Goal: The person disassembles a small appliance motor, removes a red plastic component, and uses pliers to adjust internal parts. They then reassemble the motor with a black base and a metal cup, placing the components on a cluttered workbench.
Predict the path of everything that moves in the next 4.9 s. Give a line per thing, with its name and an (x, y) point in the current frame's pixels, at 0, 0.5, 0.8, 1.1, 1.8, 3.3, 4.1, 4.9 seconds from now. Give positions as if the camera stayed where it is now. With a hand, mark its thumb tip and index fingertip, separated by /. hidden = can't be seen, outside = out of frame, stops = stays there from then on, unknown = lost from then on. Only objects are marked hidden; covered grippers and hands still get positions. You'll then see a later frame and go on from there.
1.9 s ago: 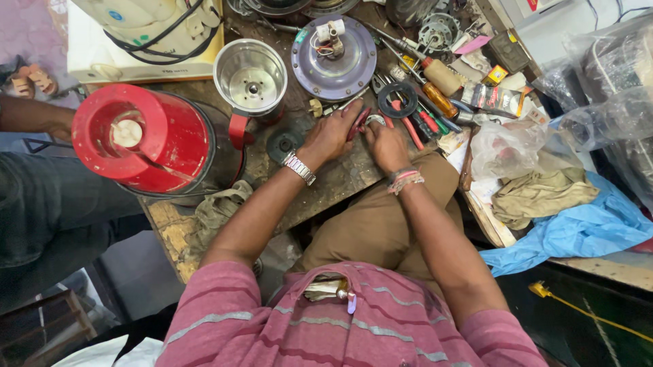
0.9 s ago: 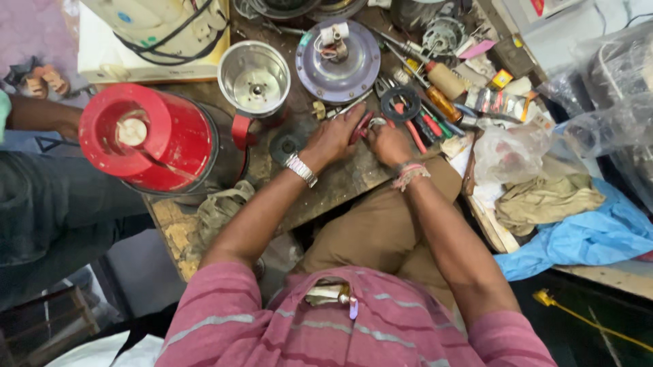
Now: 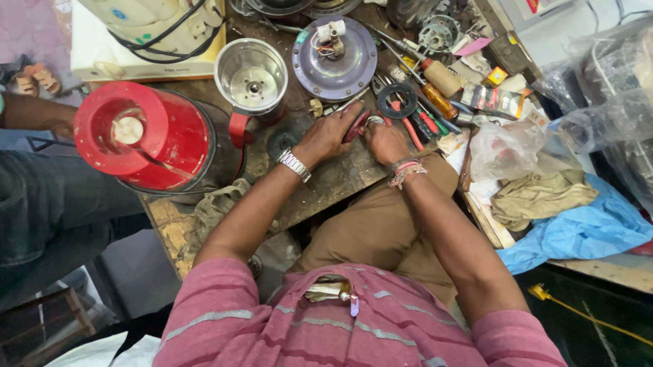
left hand: (349, 145)/(358, 103) (349, 143)/(360, 103) (349, 142)/(358, 103) (352, 139)/(359, 102) (349, 144)/(356, 101) (354, 148)/(355, 100) (356, 143)/(357, 100) (353, 146)/(346, 100)
right hand: (363, 134)/(369, 136) (364, 129)/(368, 133) (362, 129)/(367, 134) (363, 129)/(365, 140) (368, 135)/(364, 127) (365, 137)/(362, 130) (363, 136)/(364, 132) (421, 117)/(423, 96)

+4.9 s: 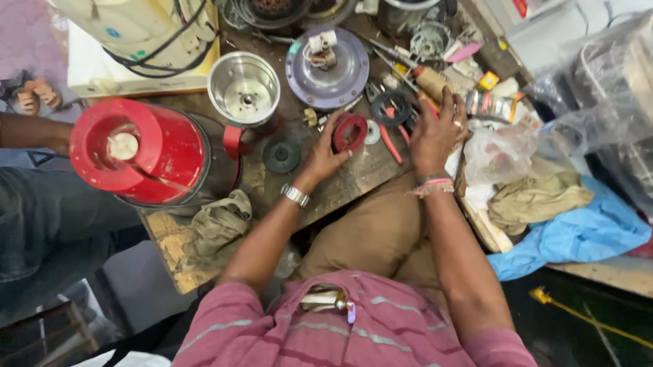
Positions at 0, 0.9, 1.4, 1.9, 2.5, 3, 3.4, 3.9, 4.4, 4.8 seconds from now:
red plastic ring housing: (349, 133) (335, 128) (345, 136) (351, 131) (353, 143) (355, 147) (356, 143) (350, 138) (350, 138) (320, 138)
small round metal hub: (371, 134) (361, 141) (371, 142) (351, 131) (353, 143) (355, 148) (356, 144) (350, 138) (351, 138) (320, 138)
left hand: (350, 152)/(340, 109) (327, 130)/(322, 113) (326, 130)/(334, 118) (344, 134)/(340, 121) (346, 143)/(340, 126) (344, 138)/(348, 131) (344, 133)/(347, 129) (336, 133)/(340, 125) (330, 137)/(337, 127) (300, 140)/(306, 131)
right hand: (414, 120)/(415, 99) (361, 150)/(365, 130) (361, 146)/(363, 135) (376, 140)/(371, 122) (360, 154)/(363, 138) (360, 153)/(364, 142) (357, 152)/(361, 140) (366, 144)/(377, 120) (364, 136)/(371, 118) (383, 131)/(391, 108)

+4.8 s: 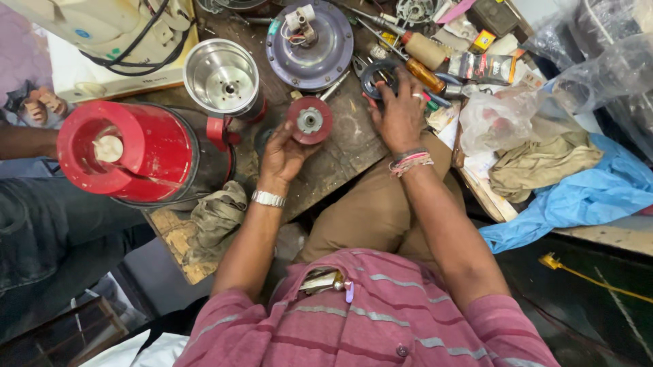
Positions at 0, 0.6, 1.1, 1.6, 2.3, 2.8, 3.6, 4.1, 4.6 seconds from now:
red plastic ring housing: (309, 120) (270, 121) (302, 121) (325, 103) (336, 104) hidden hidden hidden hidden
small round metal hub: (309, 120) (270, 122) (303, 121) (326, 103) hidden hidden hidden hidden hidden
black plastic base disc: (265, 141) (306, 118) (346, 96) (365, 104) (353, 115) (357, 115) (356, 117) (357, 116) (349, 114)
left hand: (288, 124)/(295, 114) (247, 128)/(252, 114) (279, 126)/(288, 111) (304, 109)/(316, 100) (326, 106)/(345, 98) (333, 99)/(349, 97) (336, 101)/(349, 99) (334, 100)/(349, 98) (327, 99)/(339, 97)
right hand: (374, 108)/(381, 83) (284, 139)/(280, 119) (363, 101)/(369, 91) (377, 113)/(387, 100) (364, 120)/(360, 107) (367, 115)/(373, 91) (350, 142)/(367, 91) (359, 127)/(363, 107) (347, 142)/(352, 104)

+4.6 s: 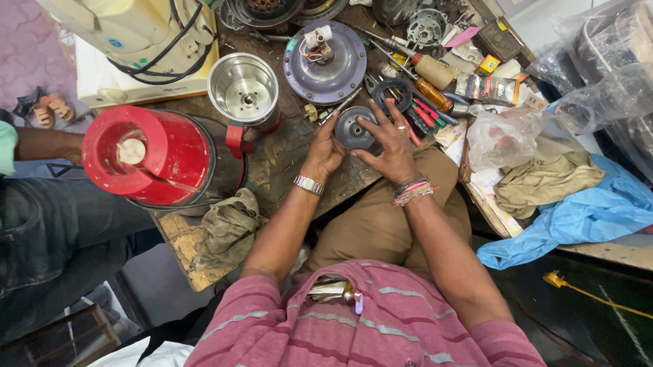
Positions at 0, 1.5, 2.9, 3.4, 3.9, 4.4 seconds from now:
red plastic ring housing: hidden hidden hidden hidden (362, 100) (365, 113)
black plastic base disc: (356, 128) (364, 125) (364, 128) (360, 118) (371, 120) (374, 125)
left hand: (335, 113)/(346, 112) (342, 112)/(355, 109) (346, 109)/(356, 110) (339, 97)/(359, 95) (348, 100)/(360, 99) (359, 110)/(360, 124)
right hand: (353, 155)/(359, 119) (357, 146)/(384, 102) (363, 139)/(368, 124) (368, 139)/(401, 99) (374, 135)/(399, 109) (377, 134)/(383, 123)

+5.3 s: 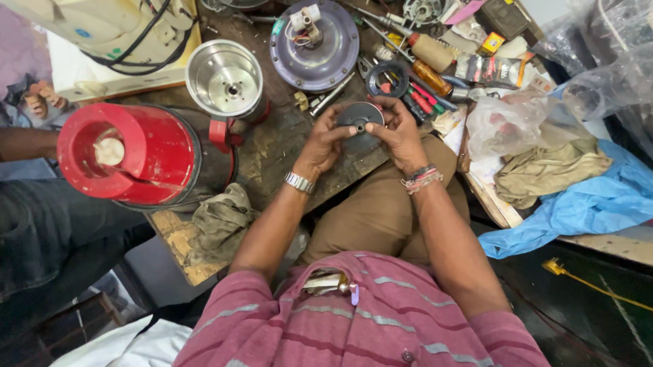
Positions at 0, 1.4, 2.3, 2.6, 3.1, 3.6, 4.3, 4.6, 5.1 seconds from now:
black plastic base disc: (360, 127) (366, 130) (343, 117) (353, 119) (360, 121) (360, 122) (343, 121) (335, 125) hidden
steel jar with red handle: (223, 80) (223, 80) (223, 80) (223, 80) (223, 80) (223, 80) (234, 80) (303, 51) (364, 126)
left hand: (352, 131)/(355, 105) (359, 134)/(365, 109) (325, 110)/(336, 100) (334, 104)/(345, 102) (351, 126)/(352, 105) (350, 125)/(352, 103) (309, 120)/(325, 113) (315, 108)/(335, 104) (330, 96)/(349, 94)
right hand: (370, 129)/(376, 102) (373, 126)/(380, 94) (362, 126)/(370, 96) (357, 128)/(364, 101) (364, 129)/(369, 98) (365, 126)/(368, 96) (256, 113)/(256, 98) (331, 95)/(336, 78) (380, 154)/(393, 144)

